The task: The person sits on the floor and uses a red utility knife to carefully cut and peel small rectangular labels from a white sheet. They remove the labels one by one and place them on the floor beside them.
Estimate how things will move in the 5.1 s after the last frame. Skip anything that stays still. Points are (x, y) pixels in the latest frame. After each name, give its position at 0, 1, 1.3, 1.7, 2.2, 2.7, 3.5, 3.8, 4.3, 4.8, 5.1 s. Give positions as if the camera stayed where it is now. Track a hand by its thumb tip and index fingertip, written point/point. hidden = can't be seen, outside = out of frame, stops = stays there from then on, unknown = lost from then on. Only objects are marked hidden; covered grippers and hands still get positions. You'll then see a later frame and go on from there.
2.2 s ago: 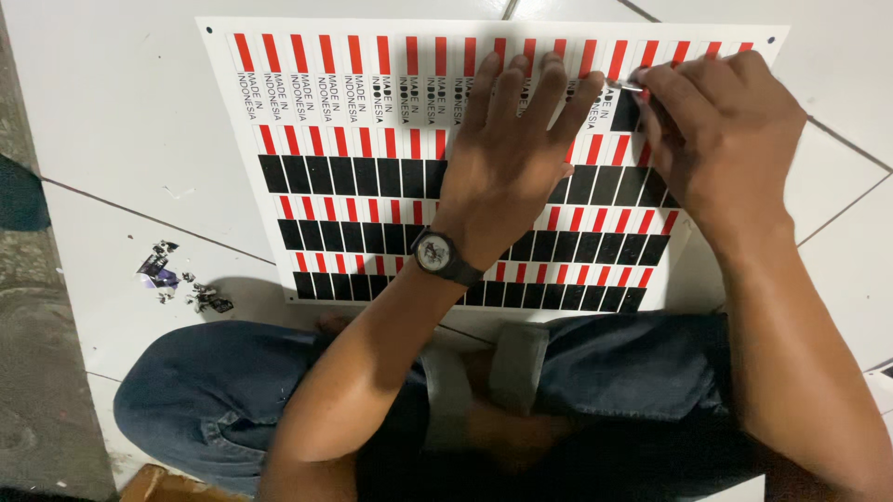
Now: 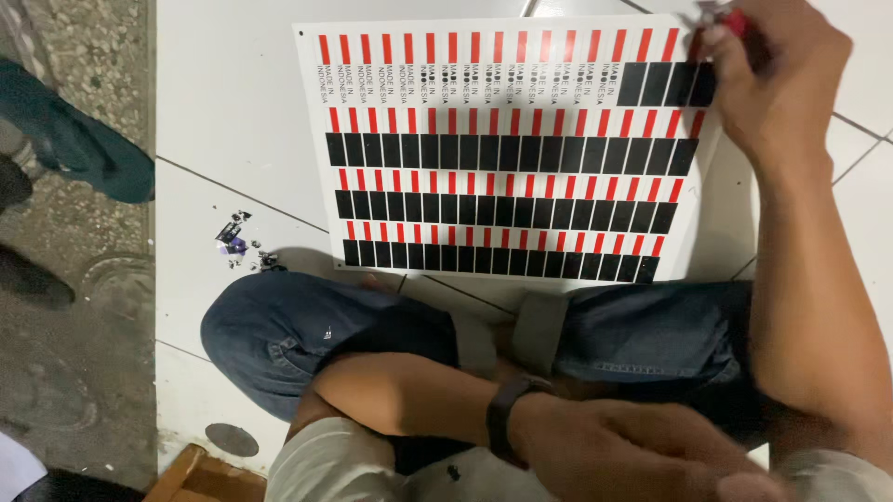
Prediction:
red utility knife: (728, 21) (692, 69) (763, 148) (735, 191) (781, 224) (782, 203) (776, 193) (776, 197) (772, 197) stops
left hand: (749, 485)/outside (615, 270)/(652, 213) (623, 314)/(628, 320) (567, 348)/(540, 323) (562, 338)/(535, 318) (560, 330)/(535, 312) (559, 334)/(533, 317) (558, 331)/(533, 312) stops
right hand: (713, 34)/(717, 38) (685, 75)/(691, 87) (752, 163)/(758, 138) (718, 195)/(725, 185) (767, 211)/(790, 207) (752, 197)/(766, 194) (749, 195)/(757, 187) (751, 200)/(758, 190) (746, 202)/(755, 191) (747, 209)/(751, 200) (744, 208)/(748, 199)

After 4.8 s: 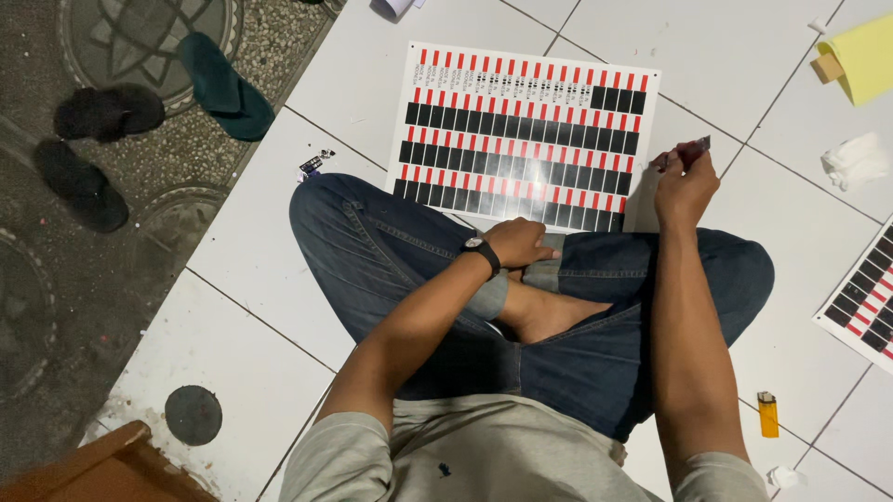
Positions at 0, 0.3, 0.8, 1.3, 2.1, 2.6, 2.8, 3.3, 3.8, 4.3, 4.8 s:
left hand: (555, 254)/(535, 250) (555, 254)/(535, 250) (536, 247)/(535, 251) stops

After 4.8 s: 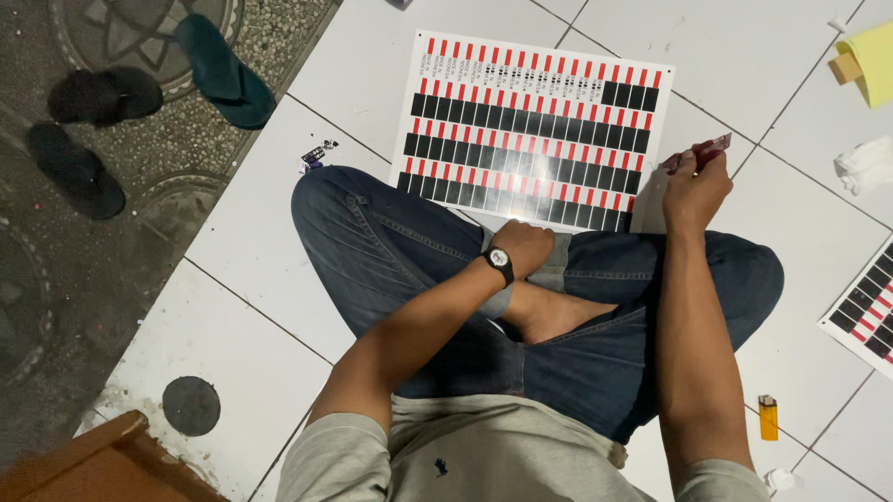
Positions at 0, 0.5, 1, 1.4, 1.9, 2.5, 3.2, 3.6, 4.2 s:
red utility knife: (705, 152) (676, 153) (668, 152) (671, 158) (600, 184) stops
left hand: (540, 244)/(539, 244) (531, 206)/(532, 196) (522, 214)/(525, 199) (543, 209)/(549, 195) (562, 196)/(571, 176) (562, 194)/(573, 182) (559, 191)/(568, 179) stops
right hand: (692, 156)/(694, 153) (663, 171)/(661, 163) (658, 168)/(663, 165) (639, 163)/(641, 170) (566, 187)/(570, 192) (561, 193)/(566, 196) (564, 188)/(558, 187) stops

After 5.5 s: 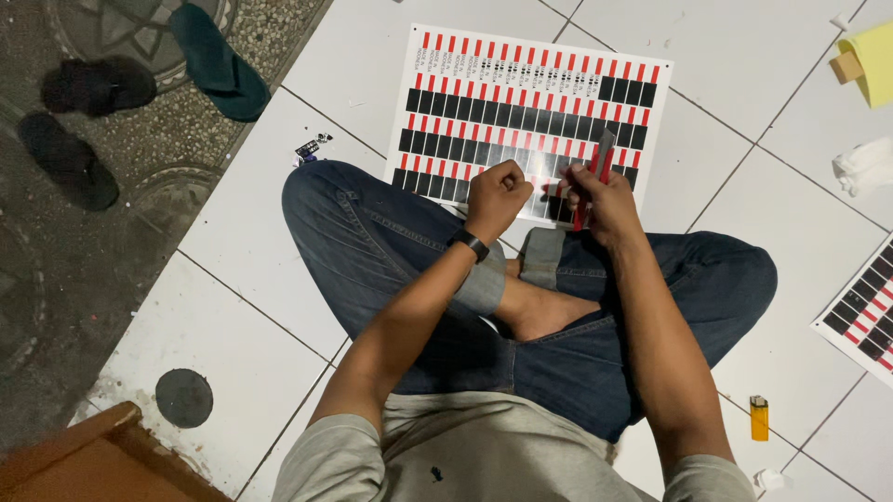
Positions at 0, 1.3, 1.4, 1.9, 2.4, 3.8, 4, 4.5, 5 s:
red utility knife: (596, 173) (579, 117) (572, 106) (587, 100) (732, 134) (689, 159) (686, 159) stops
left hand: (523, 190)/(520, 192) (338, 118)/(343, 112) (335, 111)/(342, 106) (327, 107)/(343, 108) (337, 100)/(331, 122) (394, 134)/(380, 128) (396, 138)/(383, 132) (383, 136)/(373, 132) (385, 161)/(358, 142)
right hand: (571, 165)/(566, 172) (580, 138)/(577, 90) (573, 129)/(573, 83) (580, 104)/(588, 87) (694, 142)/(696, 150) (651, 170)/(676, 175) (649, 170)/(678, 176) stops

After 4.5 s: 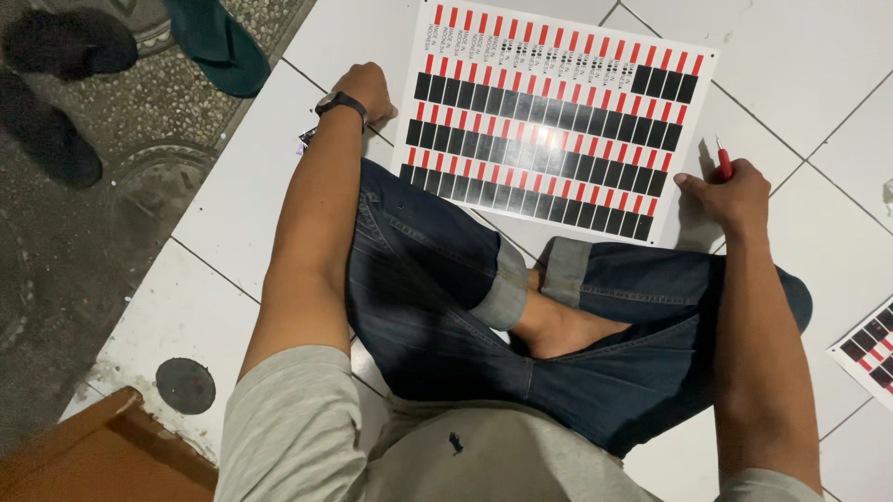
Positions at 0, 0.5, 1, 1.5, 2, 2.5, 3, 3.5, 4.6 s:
left hand: (393, 116)/(382, 111) (394, 146)/(364, 123) (396, 139)/(365, 119) (369, 126)/(366, 113) (361, 102)/(366, 102) (375, 45)/(364, 60) (362, 64)/(371, 51) (361, 70)/(375, 67) (363, 66)/(376, 66)
right hand: (678, 176)/(717, 181) (678, 176)/(713, 181) (681, 177)/(718, 184) (684, 178)/(717, 183) (706, 165)/(719, 184) stops

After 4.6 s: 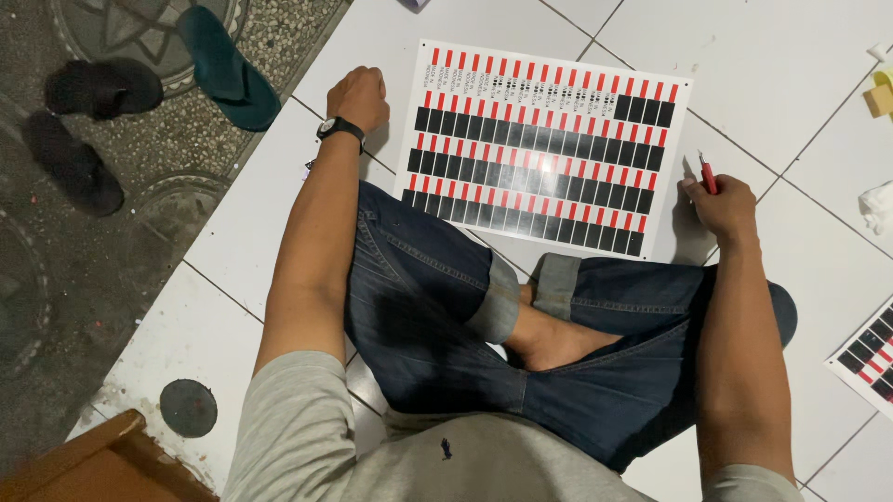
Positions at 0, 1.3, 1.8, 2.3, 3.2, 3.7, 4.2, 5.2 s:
red utility knife: (709, 179) (709, 178) (708, 177) (709, 177) (710, 160) (744, 109) hidden hidden
left hand: (366, 103)/(378, 103) (365, 108)/(380, 103) (367, 104)/(381, 104) (365, 107)/(382, 105) (396, 91)/(403, 85) (552, 31)/(550, 35) (565, 87)/(566, 55) (552, 91)/(567, 57)
right hand: (687, 179)/(697, 198) (686, 179)/(696, 195) (686, 178)/(700, 200) (687, 179)/(696, 197) (689, 163)/(695, 174) (725, 104)/(730, 97) (722, 122)/(710, 142) (713, 116)/(707, 128)

